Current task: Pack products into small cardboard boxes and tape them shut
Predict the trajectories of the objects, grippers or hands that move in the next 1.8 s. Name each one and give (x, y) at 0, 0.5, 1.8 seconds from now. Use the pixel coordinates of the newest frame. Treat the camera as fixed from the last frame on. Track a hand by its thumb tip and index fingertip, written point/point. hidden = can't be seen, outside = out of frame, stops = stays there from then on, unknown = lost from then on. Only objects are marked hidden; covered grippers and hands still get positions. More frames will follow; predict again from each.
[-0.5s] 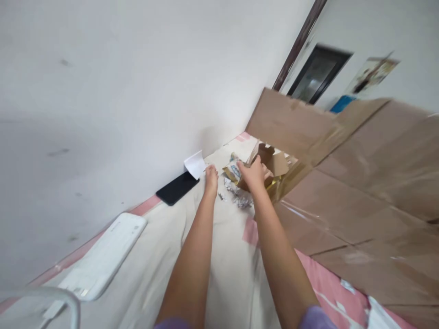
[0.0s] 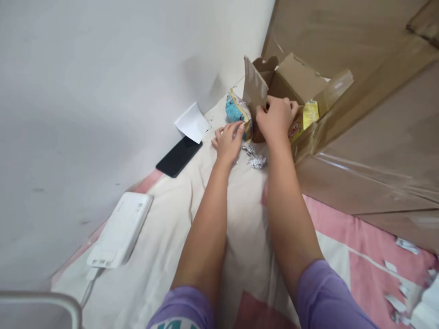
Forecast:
small open cardboard box: (276, 99) (294, 101) (295, 99)
left hand: (242, 125)/(244, 123) (255, 139)/(260, 128) (248, 136)/(252, 129)
right hand: (260, 105)/(261, 106) (268, 112)/(266, 108) (268, 112)/(265, 110)

